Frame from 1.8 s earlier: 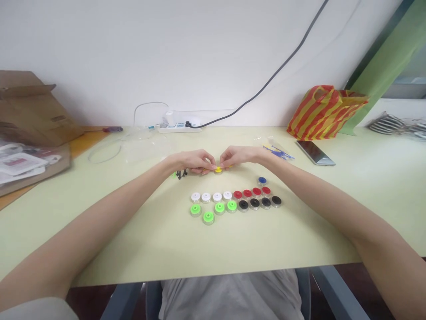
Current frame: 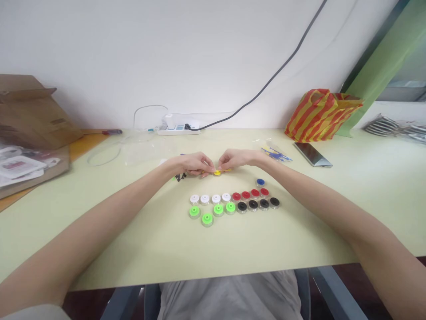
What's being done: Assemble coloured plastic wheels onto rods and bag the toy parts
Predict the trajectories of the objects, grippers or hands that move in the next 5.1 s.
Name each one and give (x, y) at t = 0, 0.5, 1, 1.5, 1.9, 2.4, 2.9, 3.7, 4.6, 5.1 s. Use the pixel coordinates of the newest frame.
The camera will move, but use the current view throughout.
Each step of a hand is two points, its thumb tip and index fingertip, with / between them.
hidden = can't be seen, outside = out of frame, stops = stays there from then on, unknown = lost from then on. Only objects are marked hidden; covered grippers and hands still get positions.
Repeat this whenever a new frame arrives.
blue plastic wheel: (260, 182) (260, 182) (256, 178) (225, 164) (215, 165) stops
blue plastic rod: hidden hidden hidden hidden (193, 154) hidden hidden (193, 156) (213, 153) (212, 152)
left hand: (219, 174)/(212, 176) (217, 173)/(211, 175) (212, 173)/(206, 174) (202, 174)/(204, 170) (186, 164)/(182, 165) (164, 159)/(168, 156) (171, 164)/(176, 161) (171, 165)/(177, 162) (208, 156)/(208, 155) (206, 155)/(205, 155)
right hand: (221, 172)/(223, 174) (258, 174)/(258, 173) (256, 179)/(257, 179) (226, 164)/(225, 165) (216, 167)/(216, 167) (190, 166)/(185, 168) (192, 162)/(188, 164) (200, 155)/(199, 156) (221, 155)/(216, 154) (218, 155)/(219, 156)

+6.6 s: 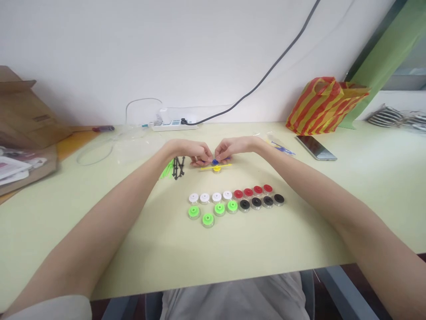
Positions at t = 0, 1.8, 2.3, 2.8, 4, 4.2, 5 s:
black plastic wheel: (279, 199) (278, 198) (290, 198) (225, 145) hidden hidden (212, 155)
left hand: (207, 167)/(203, 163) (218, 165)/(206, 164) (198, 156)/(193, 156) (180, 158)/(187, 160) (164, 154)/(169, 159) (164, 154)/(170, 159) (158, 151)/(165, 156)
right hand: (217, 163)/(220, 165) (283, 195)/(279, 199) (296, 193)/(291, 201) (227, 147)/(226, 148) (187, 163)/(184, 167) (187, 162)/(185, 167) (188, 155)/(185, 159)

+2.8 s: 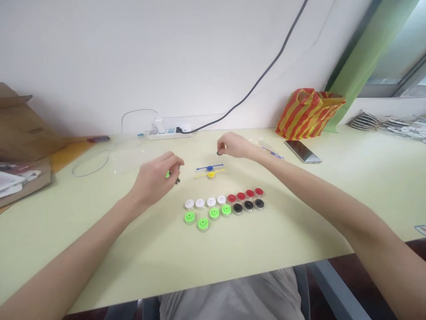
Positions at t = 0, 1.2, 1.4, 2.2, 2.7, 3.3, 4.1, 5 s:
black plastic wheel: (220, 152) hidden hidden (207, 162) stops
black plastic rod: (178, 176) (178, 176) (177, 177) (181, 173) (182, 173) (181, 166) (199, 142) (207, 160)
left hand: (177, 166)/(184, 168) (161, 163)/(166, 167) (161, 163)/(166, 168) (155, 161)/(162, 165) (158, 163)/(163, 167) (161, 164)/(167, 167) (199, 147)/(201, 152) (207, 162)/(204, 166)
right hand: (221, 154)/(220, 155) (184, 171)/(181, 175) (183, 170)/(181, 175) (184, 163)/(181, 167) (184, 168)/(182, 170) (184, 164)/(184, 166) (201, 130)/(201, 131) (209, 161)/(211, 161)

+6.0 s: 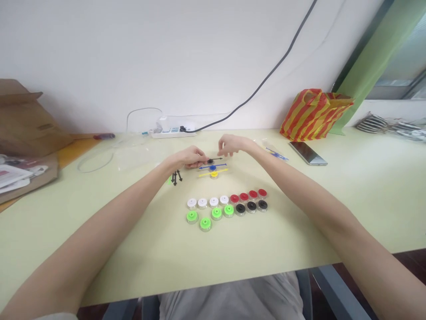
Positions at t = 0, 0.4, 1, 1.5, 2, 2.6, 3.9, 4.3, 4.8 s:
white plastic wheel: (192, 203) (192, 203) (192, 203) (192, 203) (192, 203) hidden (191, 197) (192, 177) (214, 206)
left hand: (212, 162)/(203, 165) (213, 161)/(203, 165) (211, 160)/(204, 164) (210, 160)/(204, 163) (197, 152)/(197, 151) (211, 222)/(228, 196) (192, 194)/(188, 198) (191, 180)/(195, 178) (219, 211)/(218, 194)
right hand: (218, 157)/(221, 155) (246, 177)/(241, 179) (258, 190)/(257, 196) (258, 193)/(258, 198) (240, 183)/(238, 190) (252, 169)/(241, 172) (253, 174)/(237, 172) (244, 177)/(232, 174) (221, 218)/(213, 214)

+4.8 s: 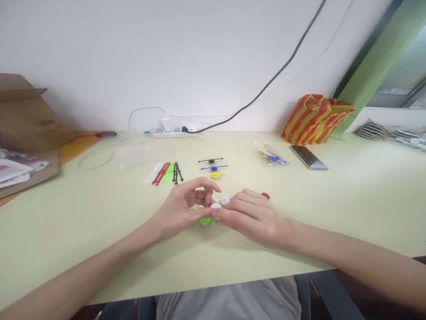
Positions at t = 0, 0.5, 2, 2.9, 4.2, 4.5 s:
white plastic wheel: (216, 207) (216, 210) (232, 159) stops
left hand: (221, 212)/(220, 196) (222, 220)/(224, 197) (158, 157)/(166, 156) (143, 154)/(154, 151) (151, 152)/(157, 158) (150, 152)/(152, 162)
right hand: (223, 220)/(215, 215) (221, 218)/(218, 220) (182, 171)/(180, 173) (170, 167)/(166, 169) (171, 162)/(170, 166) (170, 167)/(167, 172)

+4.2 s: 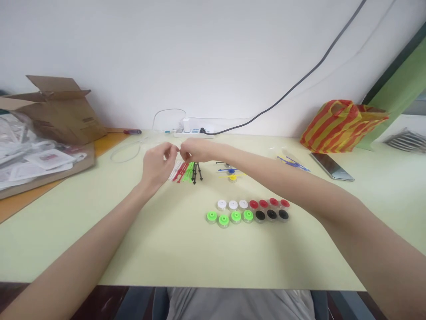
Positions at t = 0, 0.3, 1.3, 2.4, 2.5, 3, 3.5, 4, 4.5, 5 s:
white plastic rod: hidden hidden (171, 170) (177, 141) (181, 134) (249, 145) (258, 150) (246, 141) (247, 154) (247, 158)
left hand: (174, 149)/(179, 155) (174, 150)/(174, 158) (160, 143)/(165, 150) (169, 173)/(168, 172) (168, 170)/(167, 168) (168, 174)/(172, 167) (191, 148)/(188, 145) (246, 142)/(238, 149) (246, 153)/(238, 156) (244, 159)/(235, 160)
right hand: (191, 160)/(189, 164) (189, 165)/(186, 169) (176, 165)/(173, 169) (185, 151)/(182, 155) (195, 142)/(192, 145) (256, 147)/(253, 153) (264, 151)/(264, 153) (250, 144)/(250, 145) (249, 157)/(254, 158) (249, 160)/(255, 162)

